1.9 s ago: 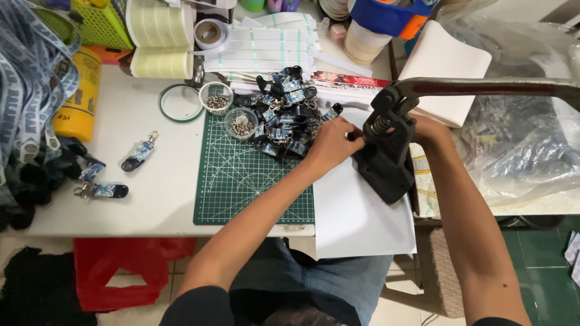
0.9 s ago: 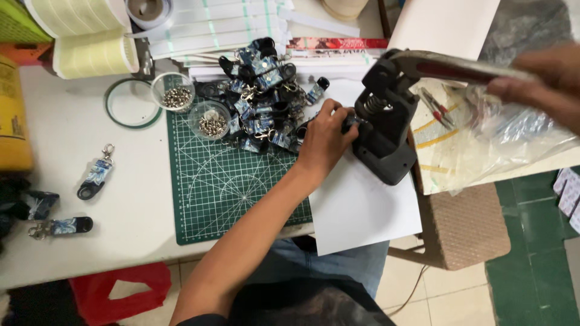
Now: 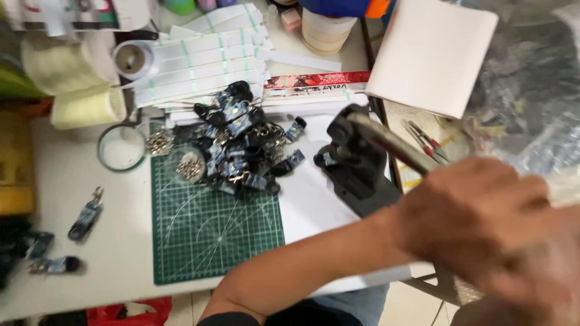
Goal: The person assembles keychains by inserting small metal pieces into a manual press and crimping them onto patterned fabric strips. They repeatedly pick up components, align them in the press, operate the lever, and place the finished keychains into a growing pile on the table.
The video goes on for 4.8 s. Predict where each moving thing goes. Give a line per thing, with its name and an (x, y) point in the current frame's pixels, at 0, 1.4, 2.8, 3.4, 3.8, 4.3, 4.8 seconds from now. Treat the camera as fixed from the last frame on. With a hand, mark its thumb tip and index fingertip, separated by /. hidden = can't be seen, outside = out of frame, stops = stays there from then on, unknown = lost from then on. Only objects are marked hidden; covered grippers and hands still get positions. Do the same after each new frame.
metal lever of the hand press: (417, 158) (419, 68) (442, 55) stops
blue patterned strap keychain: (330, 158) (310, 123) (266, 203) (254, 84) hidden hidden hidden
blue patterned strap keychain: (87, 216) (87, 216) (87, 216) (87, 216) (103, 191) (128, 189) (147, 192)
left hand: (556, 290)/(554, 216) (314, 135)/(305, 119) (253, 213)/(250, 207) (143, 220)/(138, 209) (108, 195)/(98, 193) (143, 189)/(129, 183) (157, 191)/(156, 182)
right hand: (484, 238)/(479, 225) (423, 80)/(429, 37) (269, 209)/(271, 202) (246, 93)/(247, 84) (212, 141)/(213, 140) (211, 138)/(211, 139) (210, 151)/(208, 145)

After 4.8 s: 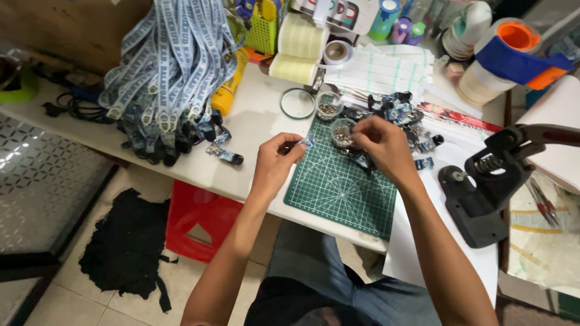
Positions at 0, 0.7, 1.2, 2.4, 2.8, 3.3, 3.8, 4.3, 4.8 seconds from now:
blue patterned strap keychain: (304, 143) (353, 160) (358, 167) (346, 180) (335, 163) (302, 148) (298, 147) (301, 141) (336, 148)
left hand: (305, 147)/(304, 142) (354, 167)/(358, 157) (358, 170)/(362, 160) (349, 182)/(349, 172) (326, 163)/(335, 163) (295, 151)/(305, 152) (294, 152)/(301, 150) (298, 149)/(303, 144) (330, 156)/(330, 148)
right hand: (356, 137)/(355, 132) (363, 172)/(361, 166) (361, 172)/(361, 158) (352, 182)/(358, 180) (342, 154)/(347, 150) (340, 107)/(339, 105) (337, 114)/(337, 111) (332, 107)/(335, 103) (343, 158)/(343, 153)

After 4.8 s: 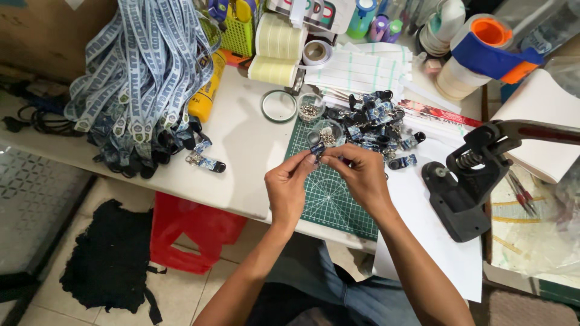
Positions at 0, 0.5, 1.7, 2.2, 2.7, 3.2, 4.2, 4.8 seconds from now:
blue patterned strap keychain: (317, 149) (330, 156) (353, 161) (386, 170) (401, 171) (408, 217) (425, 151) (434, 169)
left hand: (313, 158)/(311, 149) (323, 162)/(322, 153) (346, 167)/(347, 161) (375, 179)/(372, 172) (391, 177)/(395, 170) (396, 214)/(395, 208) (421, 143)/(419, 143) (430, 165)/(431, 160)
right hand: (326, 159)/(325, 154) (335, 164)/(333, 161) (354, 171)/(353, 169) (383, 180)/(382, 182) (429, 191)/(427, 180) (400, 219)/(401, 213) (489, 155)/(484, 152) (451, 166)/(453, 166)

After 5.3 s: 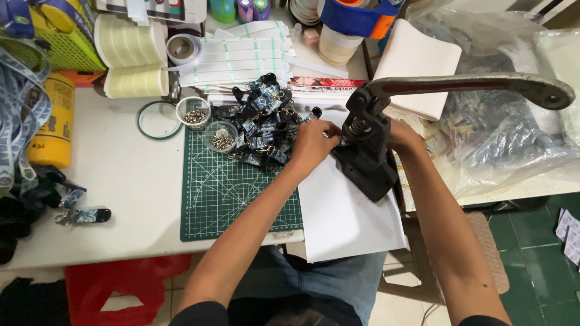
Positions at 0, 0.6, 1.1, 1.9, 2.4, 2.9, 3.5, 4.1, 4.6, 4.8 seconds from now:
metal lever of the hand press: (471, 82) (471, 82) (440, 120) (409, 129) (402, 146) (426, 76) (454, 83) stops
blue patterned strap keychain: (344, 139) (344, 144) (344, 146) (338, 142) (338, 142) (338, 142) (324, 128) (314, 155) (294, 182) (290, 171)
left hand: (339, 138)/(340, 131) (344, 149)/(343, 137) (344, 153)/(343, 142) (509, 204)/(505, 140) (477, 204)/(498, 159) (324, 112)/(326, 101) (333, 135)/(328, 127) (313, 168)/(309, 150) (292, 191)/(293, 174) (277, 197)/(268, 173)
right hand: (359, 120)/(354, 122) (443, 51)/(432, 70) (448, 147)/(447, 150) (429, 166)/(429, 173) (425, 188)/(426, 199) (449, 40)/(468, 14) (328, 254)/(317, 246) (329, 165)/(324, 150) (294, 185)/(290, 182) (286, 174)/(285, 171)

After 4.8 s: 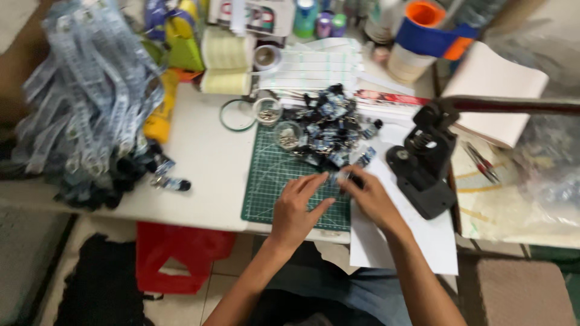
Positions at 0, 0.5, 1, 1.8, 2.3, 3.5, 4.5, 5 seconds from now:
blue patterned strap keychain: (344, 178) (343, 108) (333, 117) hidden hidden hidden hidden hidden
blue patterned strap keychain: (164, 168) (164, 168) (169, 160) (265, 161) (307, 162) (315, 167) (317, 176) (305, 171)
left hand: (330, 199)/(326, 175) (246, 183)/(239, 170) (175, 161)/(169, 159) (265, 163)/(268, 160) (302, 168)/(304, 164) (312, 174)/(314, 168) (314, 179)/(314, 173) (300, 176)/(300, 170)
right hand: (340, 181)/(339, 178) (334, 111)/(344, 104) (324, 119)/(324, 113) (296, 132)/(291, 126) (325, 167)/(318, 165) (323, 175)/(319, 169) (323, 177)/(322, 180) (308, 172)/(308, 176)

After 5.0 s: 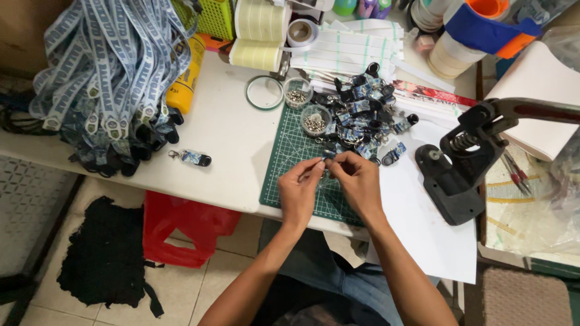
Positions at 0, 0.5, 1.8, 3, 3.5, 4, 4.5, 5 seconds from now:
blue patterned strap keychain: (327, 161) (295, 162) (329, 160) (347, 173) (379, 134) (426, 132) (423, 152) (424, 157)
left hand: (321, 166)/(321, 159) (291, 163)/(292, 158) (323, 159)/(329, 160) (343, 179)/(344, 170) (372, 134)/(375, 132) (423, 132)/(419, 133) (421, 152)/(420, 148) (426, 162)/(426, 153)
right hand: (329, 162)/(329, 166) (304, 92)/(301, 92) (354, 174)/(349, 169) (350, 177)/(349, 177) (519, 184)/(507, 178) (449, 133)/(441, 127) (443, 143)/(447, 145) (442, 152)/(441, 152)

